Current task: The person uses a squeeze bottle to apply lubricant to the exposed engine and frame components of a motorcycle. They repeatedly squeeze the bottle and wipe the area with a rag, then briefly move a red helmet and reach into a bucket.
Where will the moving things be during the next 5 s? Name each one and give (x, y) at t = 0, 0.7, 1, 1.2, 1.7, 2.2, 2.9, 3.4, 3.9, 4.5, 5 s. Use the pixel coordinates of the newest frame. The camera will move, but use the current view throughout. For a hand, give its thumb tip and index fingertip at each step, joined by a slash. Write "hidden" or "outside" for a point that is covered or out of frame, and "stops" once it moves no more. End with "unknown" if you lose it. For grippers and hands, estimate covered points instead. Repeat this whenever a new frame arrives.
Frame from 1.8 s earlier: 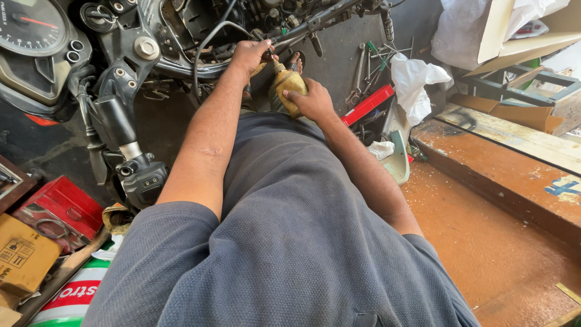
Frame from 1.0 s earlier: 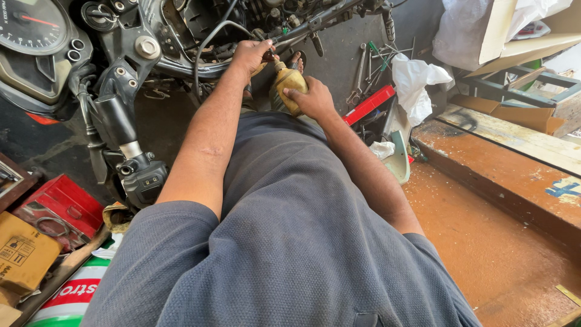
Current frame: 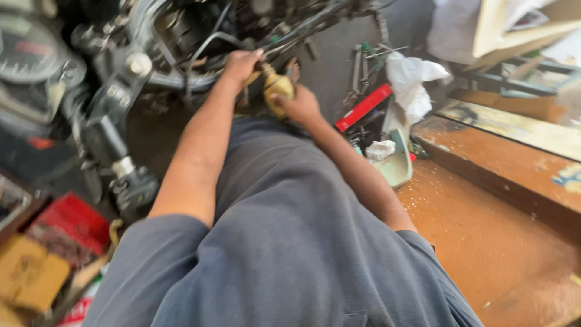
yellow squeeze bottle: (278, 92) (277, 89) (278, 90) (279, 92) (278, 85) (278, 85) (276, 82) (277, 77) (278, 78) (278, 79) (287, 81)
left hand: (267, 42)/(269, 52) (266, 41)/(269, 50) (265, 40)/(268, 48) (266, 42)/(270, 54) (274, 23)/(279, 38) (273, 28)/(275, 44) (273, 28)/(276, 43) (273, 27)/(277, 42) (270, 30)/(272, 44) (269, 30)/(273, 44) (265, 25)/(268, 41)
right hand: (267, 91)/(283, 88) (264, 95)/(280, 95) (272, 91)/(283, 87) (273, 95)/(287, 88) (271, 86)/(285, 78) (269, 87)/(283, 85) (263, 102)/(305, 57) (269, 89)/(288, 80) (268, 92)/(287, 85) (267, 89)/(285, 84) (278, 92)/(291, 62)

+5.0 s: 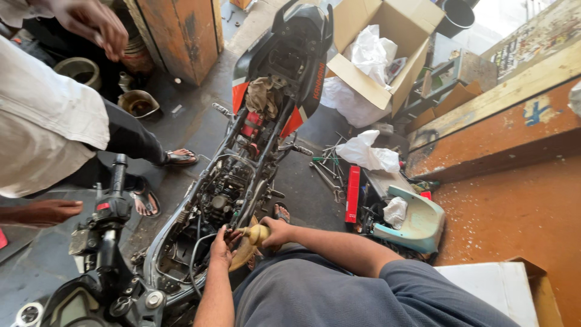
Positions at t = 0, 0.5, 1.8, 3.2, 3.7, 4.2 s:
yellow squeeze bottle: (260, 235) (322, 118) (291, 106) (292, 140) (256, 176) (258, 178)
bottle nozzle cap: (245, 232) (337, 89) (281, 81) (283, 117) (243, 159) (249, 158)
left hand: (225, 217)/(233, 223) (216, 220)/(228, 225) (197, 304)/(206, 314) (194, 274)/(194, 262) unknown
right hand: (257, 247)/(256, 222) (325, 129)/(321, 98) (295, 113)/(288, 90) (293, 146)/(289, 126) (264, 187)/(251, 162) (260, 191)/(252, 161)

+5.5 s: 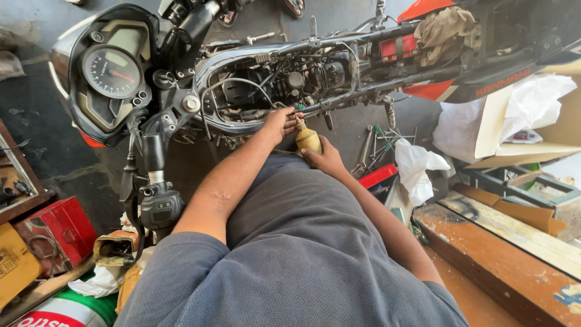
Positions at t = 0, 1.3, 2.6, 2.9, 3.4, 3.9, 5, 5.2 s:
right hand: (301, 148)/(314, 133) (304, 149)/(318, 137) (305, 147)/(318, 137) (305, 147)/(318, 136) (312, 147)/(327, 133) stops

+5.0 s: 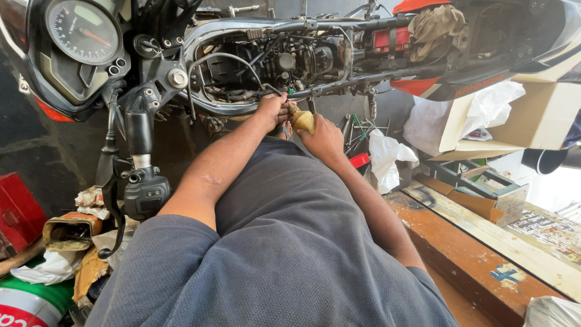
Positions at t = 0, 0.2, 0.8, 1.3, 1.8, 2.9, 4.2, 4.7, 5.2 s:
yellow squeeze bottle: (303, 121) (303, 121) (303, 122) (302, 120) (301, 120) (302, 122) (301, 121) (310, 128) (300, 101)
bottle nozzle cap: (293, 109) (293, 109) (293, 110) (293, 109) (292, 108) (292, 110) (292, 108) (304, 105) (302, 80)
left hand: (288, 90)/(292, 92) (287, 90)/(292, 93) (287, 90)/(292, 93) (286, 91)/(291, 92) (288, 89)/(292, 92) (285, 90)/(290, 91) (285, 89)/(291, 91) (274, 72)/(282, 93) (322, 114)/(308, 94)
right hand: (299, 131)/(314, 117) (299, 131)/(315, 117) (299, 131)/(314, 118) (298, 131)/(314, 116) (297, 130)/(312, 118) (298, 132)/(314, 117) (297, 129)/(311, 122) (305, 133)/(318, 114) (326, 126)/(325, 100)

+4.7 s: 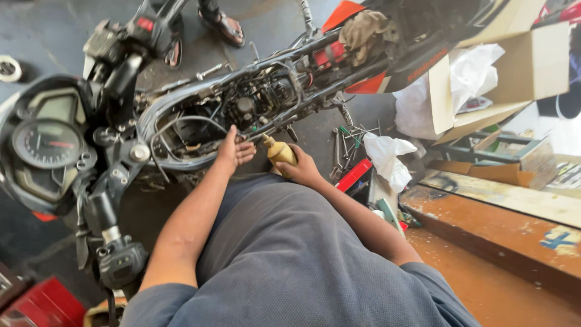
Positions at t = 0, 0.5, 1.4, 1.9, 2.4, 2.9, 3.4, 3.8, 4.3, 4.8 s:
yellow squeeze bottle: (281, 157) (264, 137) (287, 155) (352, 131) (372, 151) (360, 163) (362, 164) (354, 168) (366, 160) (383, 155)
bottle nozzle cap: (269, 140) (259, 119) (266, 128) (359, 122) (375, 144) (357, 155) (358, 156) (351, 160) (365, 150) (378, 133)
dirty beige rag: (366, 35) (366, 35) (285, 125) (337, 112) (301, 92) (286, 98) (286, 95) (286, 92) (307, 98) (305, 88)
left hand: (235, 120)/(251, 135) (286, 142)/(271, 129) (294, 161)/(282, 137) (353, 153)/(349, 112) (314, 84)/(302, 80) (299, 79)/(286, 75) (305, 87)/(290, 86) (305, 65)/(296, 76) (332, 99)/(326, 85) (386, 144)/(400, 115)
right hand: (277, 163)/(285, 142) (291, 152)/(282, 129) (310, 124)/(296, 113) (348, 152)/(340, 127) (362, 163)/(372, 142) (354, 176)/(358, 153) (354, 177)/(360, 153) (350, 183)/(355, 158) (358, 178)/(362, 152) (382, 179)/(357, 139)

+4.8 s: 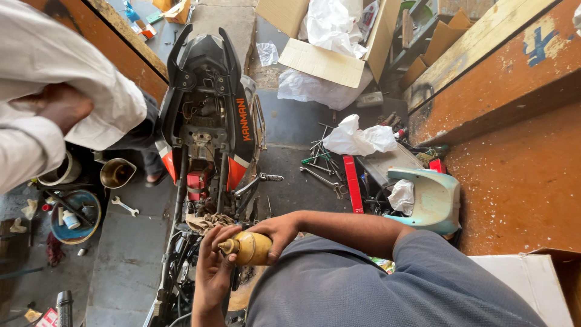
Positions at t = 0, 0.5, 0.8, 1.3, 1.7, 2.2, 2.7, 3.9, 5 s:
yellow squeeze bottle: (252, 248) (247, 250) (241, 239) (241, 250) (243, 248) (240, 248) (213, 284) outside outside
bottle nozzle cap: (228, 246) (223, 249) (216, 243) (213, 255) (217, 253) (215, 268) (191, 321) outside outside
left hand: (234, 252)/(221, 225) (232, 250)/(217, 236) (227, 245)/(207, 242) (224, 259)/(198, 249) (224, 259)/(213, 247) (232, 256)/(213, 265) (177, 315)/outside outside outside
right hand: (271, 263)/(238, 248) (265, 265)/(236, 246) (254, 257)/(234, 226) (253, 269)/(233, 237) (253, 267)/(235, 236) (251, 257)/(234, 231) (229, 282)/(203, 268) outside outside

